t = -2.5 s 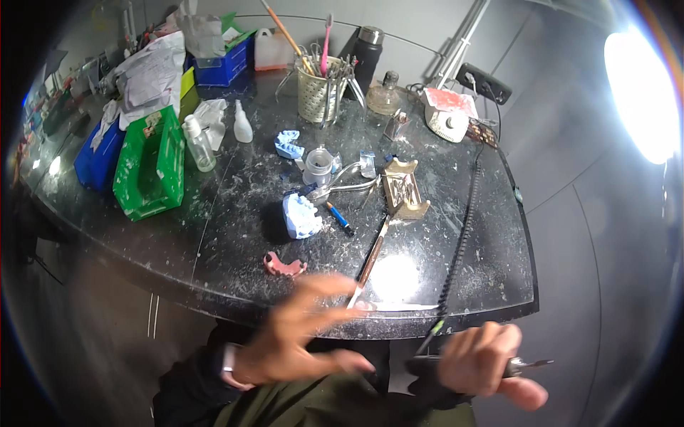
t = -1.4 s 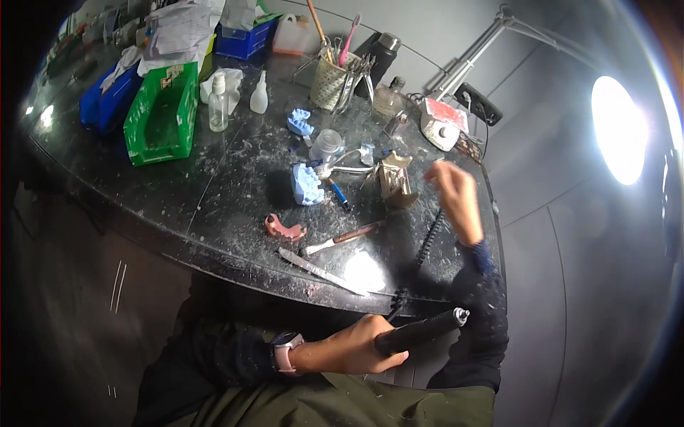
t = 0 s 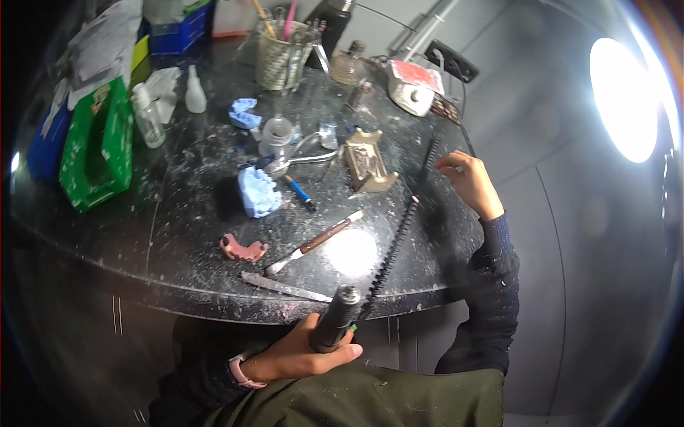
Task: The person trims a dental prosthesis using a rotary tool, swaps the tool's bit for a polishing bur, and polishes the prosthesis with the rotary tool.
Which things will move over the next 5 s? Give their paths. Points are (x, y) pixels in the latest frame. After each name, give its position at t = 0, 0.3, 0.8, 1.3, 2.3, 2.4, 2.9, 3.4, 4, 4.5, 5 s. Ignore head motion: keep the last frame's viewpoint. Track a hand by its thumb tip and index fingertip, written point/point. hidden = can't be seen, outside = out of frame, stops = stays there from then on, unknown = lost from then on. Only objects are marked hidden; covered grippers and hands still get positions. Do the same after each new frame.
black rotary handpiece: (335, 320) (338, 322) (344, 321) (344, 322) (387, 192) (380, 185) (336, 251) (355, 265) (342, 272) (338, 274) (336, 275)
pink dental prosthesis: (244, 251) (244, 251) (244, 251) (244, 251) (244, 251) (252, 251) (264, 259) (266, 281) (278, 285) stops
pink polishing bur: (415, 200) (406, 196) (420, 232) (394, 252) (391, 87) (364, 93) (276, 266) (319, 325) (291, 326) stops
left hand: (361, 349)/(324, 354) (367, 349)/(330, 356) (370, 353)/(346, 354) (367, 352)/(345, 350) (273, 285)/(280, 255) (232, 259)/(243, 237) (281, 284)/(258, 246) (255, 297)/(244, 267) (258, 296)/(257, 285) (270, 302)/(253, 302) (264, 289)/(262, 284)
right hand: (444, 167)/(440, 163) (412, 200)/(413, 188) (429, 228)/(415, 223) (394, 265)/(389, 254) (404, 171)/(332, 164) (387, 144)/(331, 148) (307, 273)/(298, 244) (315, 286)/(348, 249) (308, 297)/(349, 251) (318, 283)/(345, 248) (326, 276)/(342, 249)

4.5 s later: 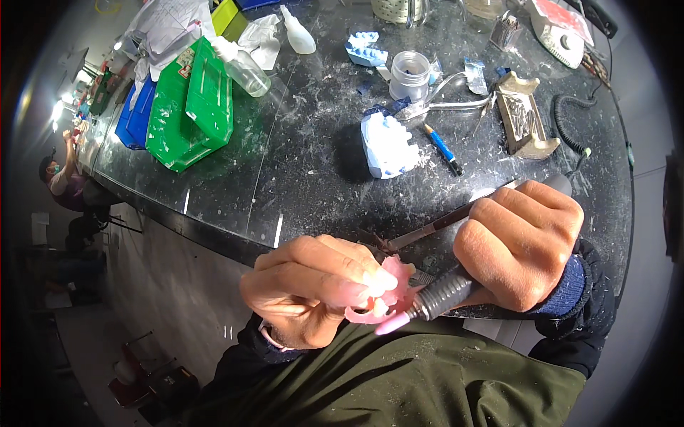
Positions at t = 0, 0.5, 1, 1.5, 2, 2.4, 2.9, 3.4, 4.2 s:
black rotary handpiece: (470, 273) (467, 274) (470, 270) (469, 253) (473, 258) (475, 250) (481, 268) (482, 292) (476, 271)
pink dental prosthesis: (387, 294) (385, 294) (382, 297) (382, 303) (385, 306) (376, 319) (368, 314) (361, 346) (380, 405)
pink polishing bur: (393, 323) (390, 322) (396, 319) (393, 301) (398, 306) (401, 294) (417, 316) (409, 392) (416, 333)
left hand: (373, 301)/(350, 299) (369, 284)/(366, 282) (374, 289)/(377, 253) (375, 283)/(381, 247) (374, 284)/(379, 257) (367, 285)/(359, 271) (363, 276)/(357, 262) (388, 301)/(400, 279) (379, 376)/(372, 344)
right hand: (443, 278)/(488, 242) (455, 269)/(484, 242) (418, 292)/(490, 241) (406, 305)/(500, 240) (405, 309)/(504, 245) (407, 304)/(509, 242) (412, 296)/(468, 230) (437, 292)/(414, 302) (449, 300)/(483, 259)

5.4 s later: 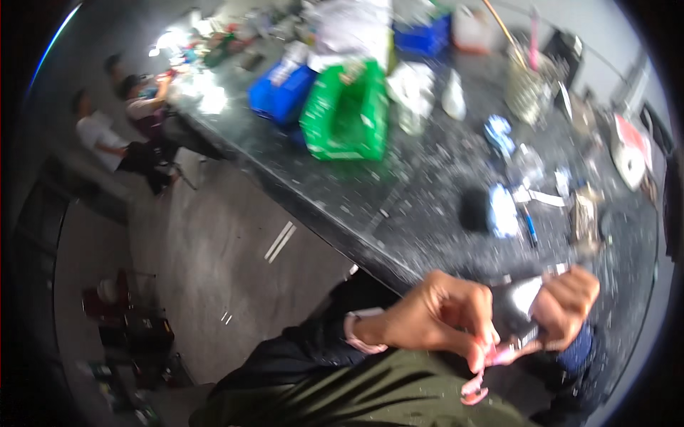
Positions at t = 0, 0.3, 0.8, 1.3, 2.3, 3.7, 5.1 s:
pink dental prosthesis: (478, 374) (492, 377) (479, 382) (474, 395) (469, 389) (478, 333) (477, 328)
pink polishing bur: (499, 357) (514, 354) (502, 348) (486, 364) (489, 380) (482, 333) (482, 335)
left hand: (483, 367)/(482, 347) (492, 358)/(489, 338) (474, 370)/(477, 351) (470, 382)/(477, 355) (444, 387)/(460, 358) (486, 330)/(473, 337) (478, 327)/(466, 338)
right hand: (503, 352)/(555, 317) (510, 335)/(552, 312) (493, 358)/(552, 309) (502, 345)/(548, 315) (508, 347)/(542, 315) (472, 372)/(553, 324) (469, 363)/(554, 325)

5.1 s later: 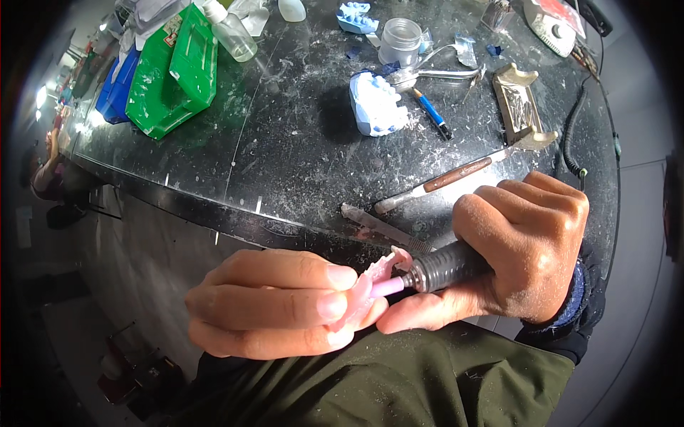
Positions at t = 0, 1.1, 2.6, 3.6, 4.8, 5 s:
black rotary handpiece: (468, 258) (467, 253) (473, 257) (473, 254) (467, 253) (479, 268)
pink dental prosthesis: (367, 288) (365, 295) (375, 282) (380, 263) (364, 254) (379, 245)
pink polishing bur: (388, 287) (382, 281) (393, 286) (399, 272) (384, 280) (398, 313)
left hand: (374, 281)/(344, 315) (373, 293)/(340, 330) (375, 290)/(344, 322) (375, 277)/(295, 275) (385, 279)/(344, 302) (361, 274)/(359, 273)
right hand: (388, 324)/(500, 248) (390, 328)/(503, 246) (387, 318)/(501, 252) (393, 288)/(490, 235) (389, 295)/(487, 230) (390, 316)/(495, 246)

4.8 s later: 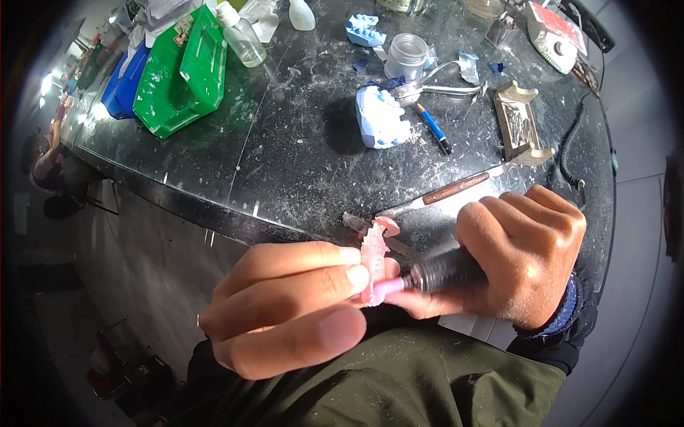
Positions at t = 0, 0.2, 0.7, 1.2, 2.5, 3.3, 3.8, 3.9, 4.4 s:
black rotary handpiece: (468, 265) (479, 279) (480, 258) (474, 264) (513, 249) (485, 254) (476, 274) (480, 269) (470, 270)
pink dental prosthesis: (375, 259) (388, 252) (399, 245) (394, 249) (406, 288) (380, 275) (385, 282) (388, 283) (388, 273)
pink polishing bur: (389, 286) (400, 317) (404, 292) (398, 299) (492, 301) (429, 304) (421, 327) (430, 320) (417, 321)
left hand: (390, 285)/(359, 301) (367, 279)/(370, 277) (378, 295)/(373, 287) (382, 296)/(375, 299) (410, 311)/(396, 304) (396, 302)/(392, 313) (396, 317)/(367, 326) (399, 319)/(371, 330) (400, 307)/(372, 318)
right hand: (392, 301)/(488, 244) (392, 320)/(495, 260) (398, 308)/(497, 249) (394, 317)/(495, 252) (423, 295)/(453, 237) (409, 311)/(490, 241) (403, 323)/(483, 255) (402, 324)/(482, 255) (396, 315)/(468, 253)

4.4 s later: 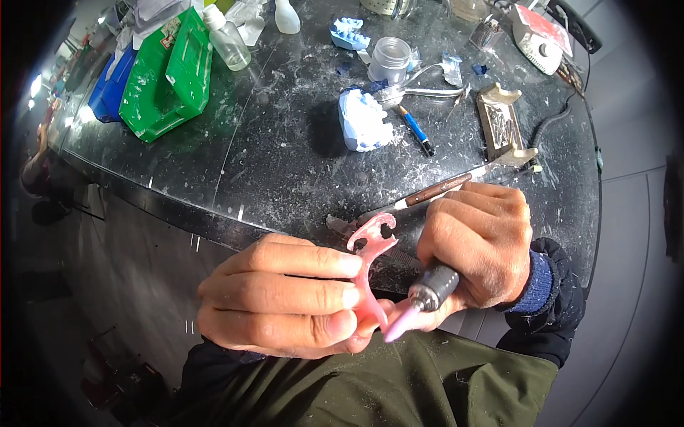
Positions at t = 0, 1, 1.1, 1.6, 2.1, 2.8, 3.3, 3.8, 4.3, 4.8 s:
black rotary handpiece: (451, 270) (475, 255) (476, 248) (496, 254) (502, 264) (523, 264) (485, 249) (479, 260) (481, 265) (474, 264)
pink dental prosthesis: (367, 278) (369, 284) (365, 282) (366, 272) (372, 287) (367, 280) (386, 284) (393, 285) (378, 303) (371, 299)
pink polishing bur: (401, 323) (404, 294) (407, 283) (426, 300) (429, 387) (509, 336) (412, 287) (410, 299) (417, 311) (411, 311)
left hand: (382, 311)/(353, 324) (355, 297)/(370, 298) (349, 293)/(367, 295) (371, 285)/(389, 284) (374, 279)/(364, 254) (390, 288)/(368, 298) (388, 284)/(376, 298) (369, 281)/(370, 304) (392, 285)/(382, 304) (385, 295)/(373, 302)
right hand: (379, 319)/(448, 253) (400, 294)/(482, 228) (404, 289)/(481, 220) (421, 290)/(501, 222) (426, 285)/(410, 278) (418, 288)/(470, 243) (399, 296)/(484, 233) (406, 298)/(493, 231) (397, 308)/(479, 229) (378, 315)/(481, 249)

